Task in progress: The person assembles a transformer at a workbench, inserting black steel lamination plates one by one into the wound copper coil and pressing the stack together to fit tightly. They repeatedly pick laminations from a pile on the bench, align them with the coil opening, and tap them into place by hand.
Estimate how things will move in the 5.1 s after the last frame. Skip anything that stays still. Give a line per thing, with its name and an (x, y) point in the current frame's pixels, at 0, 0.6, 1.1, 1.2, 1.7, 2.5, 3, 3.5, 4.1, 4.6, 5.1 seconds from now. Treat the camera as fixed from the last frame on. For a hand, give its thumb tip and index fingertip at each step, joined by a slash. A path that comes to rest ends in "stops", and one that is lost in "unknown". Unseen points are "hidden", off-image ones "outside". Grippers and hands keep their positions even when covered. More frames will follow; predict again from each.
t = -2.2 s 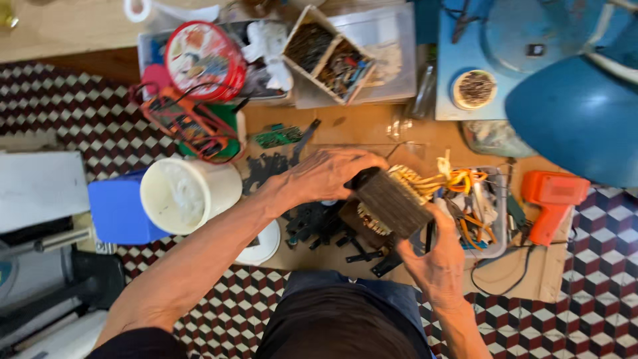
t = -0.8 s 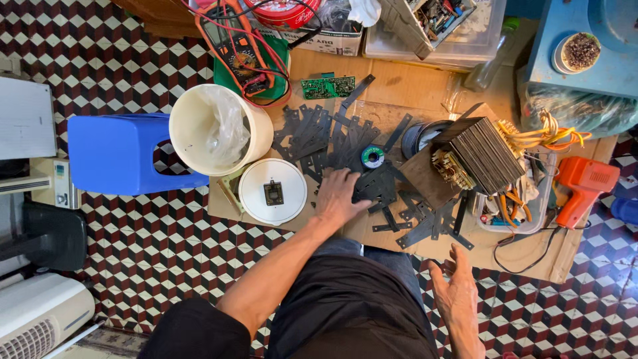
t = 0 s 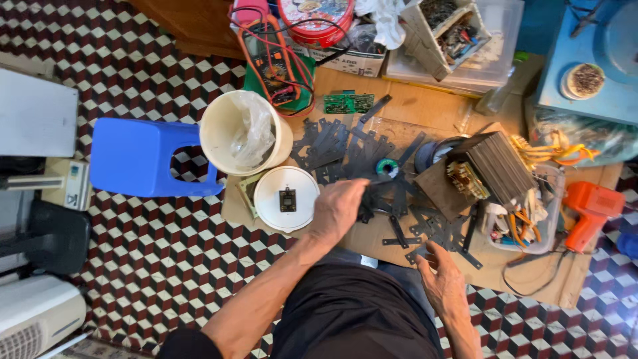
transformer with copper coil and laminated core: (491, 169) (491, 169) (488, 180) (489, 180) (479, 184) (497, 210) (512, 203) (496, 181) (510, 176) stops
black E-shaped steel lamination: (374, 186) (387, 207) (407, 187) (412, 179) (417, 173) (402, 216) (422, 226) (421, 217) (412, 226) (420, 210) (529, 190)
left hand: (361, 190)/(363, 179) (370, 176)/(375, 192) (432, 160)/(443, 128) (441, 164)/(478, 117) (447, 173)/(482, 144) (455, 212)/(454, 185) (468, 190)/(483, 214) (457, 173)/(488, 197) (431, 182)/(445, 210) (393, 161)/(402, 199) (446, 201)/(439, 191)
right hand: (417, 256)/(427, 241) (496, 216)/(551, 192) (488, 218)/(528, 188) (488, 217)/(529, 188) (480, 225)/(520, 194) (527, 241)/(532, 215) (529, 164)/(530, 191) (496, 146)/(527, 170) (577, 144)/(564, 174) (433, 245)/(430, 225) (530, 234)/(524, 209)

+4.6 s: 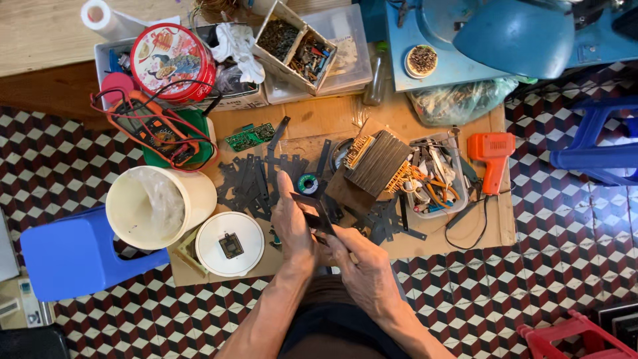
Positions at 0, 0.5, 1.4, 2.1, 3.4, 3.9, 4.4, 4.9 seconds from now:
transformer with copper coil and laminated core: (379, 164) (379, 164) (377, 141) stops
black E-shaped steel lamination: (314, 214) (382, 169) (362, 132) (369, 142) stops
left hand: (278, 179)/(302, 209) (325, 201)/(327, 191) (386, 172)/(353, 144) (389, 179)/(345, 162) (393, 181)/(354, 159) (389, 178)/(350, 161) stops
right hand: (331, 243)/(327, 225) (396, 206)/(388, 185) (388, 105)/(372, 102) (398, 125)/(378, 122) (397, 126)/(377, 123) (396, 123)/(374, 121) stops

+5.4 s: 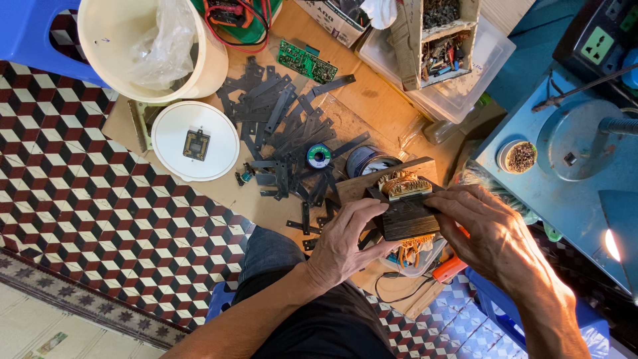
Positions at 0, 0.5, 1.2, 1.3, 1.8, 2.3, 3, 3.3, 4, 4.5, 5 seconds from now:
right hand: (440, 218)/(428, 198) (452, 228)/(435, 202) (455, 221)/(438, 198) (456, 221)/(438, 197) (460, 220)/(443, 197) (455, 220)/(443, 198) (450, 220)/(438, 200) (450, 218)/(440, 197) (457, 222)/(439, 200) (457, 231)/(438, 201) (449, 231)/(437, 200)

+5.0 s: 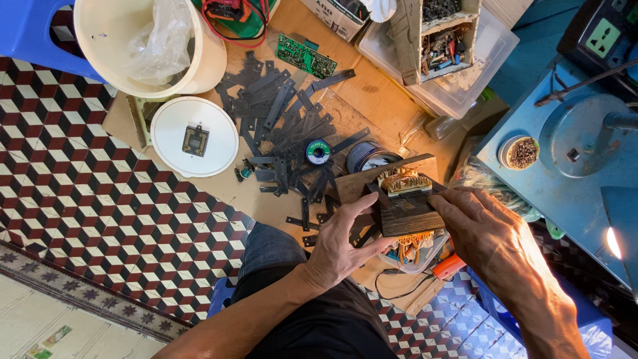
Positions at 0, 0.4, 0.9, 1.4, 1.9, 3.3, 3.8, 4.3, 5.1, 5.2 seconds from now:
transformer with copper coil and laminated core: (409, 207) (407, 208) (415, 209) (413, 209) (412, 209) (408, 207) (406, 212) (399, 212) (399, 219) (403, 225)
left hand: (392, 246)/(373, 196) (394, 246)/(371, 195) (393, 220)/(380, 201) (394, 215)/(384, 199) (388, 208)/(381, 199) (384, 224)/(360, 170) (384, 214)/(365, 172) (379, 209)/(364, 174) (376, 213)/(366, 209) (381, 218)/(372, 215)
right hand: (448, 227)/(436, 196) (441, 226)/(429, 195) (463, 195)/(451, 189) (456, 195)/(448, 190) (448, 189)/(440, 186) (440, 194)/(433, 184) (436, 199)/(429, 188) (432, 199)/(423, 188) (434, 206)/(421, 201) (436, 214)/(424, 205)

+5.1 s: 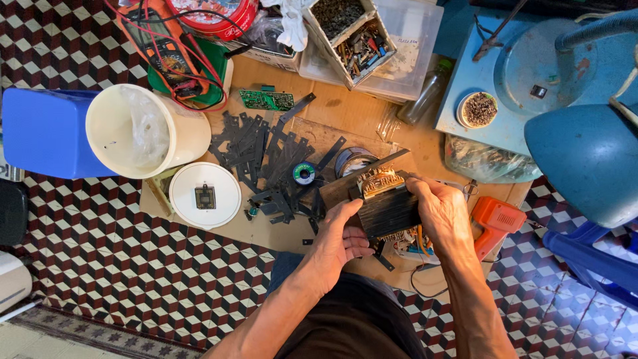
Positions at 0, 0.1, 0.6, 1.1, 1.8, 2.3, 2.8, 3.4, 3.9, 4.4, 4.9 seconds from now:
transformer with copper coil and laminated core: (387, 204) (393, 209) (398, 206) (384, 200) (389, 196) (409, 248) (393, 239) (375, 196) (377, 199) (371, 210) (371, 210)
left hand: (354, 205)/(357, 206) (360, 208)/(363, 209) (362, 198)/(364, 209) (348, 189)/(357, 203) (357, 179)/(368, 194) (372, 246)/(379, 231) (357, 273)/(354, 207) (357, 214)/(339, 183) (378, 218)/(341, 196) (337, 235)/(319, 203) (272, 160)/(242, 133)
right hand: (414, 181)/(407, 181) (420, 188)/(412, 184) (424, 182)/(415, 198) (412, 175)/(408, 185) (420, 168)/(416, 198) (456, 235)/(452, 218) (429, 265)/(437, 201) (412, 191)/(394, 157) (430, 191)/(432, 162) (419, 220)/(422, 200) (388, 280)/(394, 271)

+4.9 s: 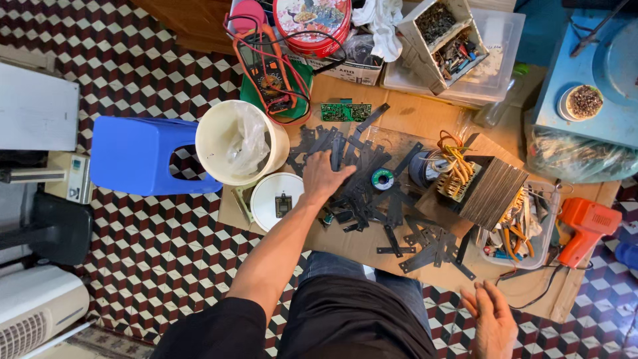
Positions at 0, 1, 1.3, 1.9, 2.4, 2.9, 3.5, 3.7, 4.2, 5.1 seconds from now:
transformer with copper coil and laminated core: (486, 190) (486, 190) (486, 190) (486, 190) (486, 190) (486, 190) (484, 220) (488, 223) (483, 219) (481, 215)
black E-shaped steel lamination: hidden hidden (354, 215) (369, 181) (627, 336) (575, 270) (535, 244) (540, 237) (532, 230) (531, 223)
left hand: (359, 166)/(329, 141) (331, 158)/(323, 131) (360, 217)/(349, 200) (366, 168)/(365, 168) (558, 249)/(566, 236) (475, 252)/(522, 191) (460, 240)/(525, 194) (470, 250)/(515, 184) (435, 248)/(514, 202) (448, 250)/(505, 203)
right hand: (482, 287)/(483, 278) (418, 304)/(425, 294) (409, 296)/(414, 286) (438, 289)/(426, 278) outside/(599, 342) (572, 292)/(551, 278) (534, 265)/(535, 250) (533, 261)/(545, 246) (535, 254)/(544, 246) (530, 245)/(544, 237)

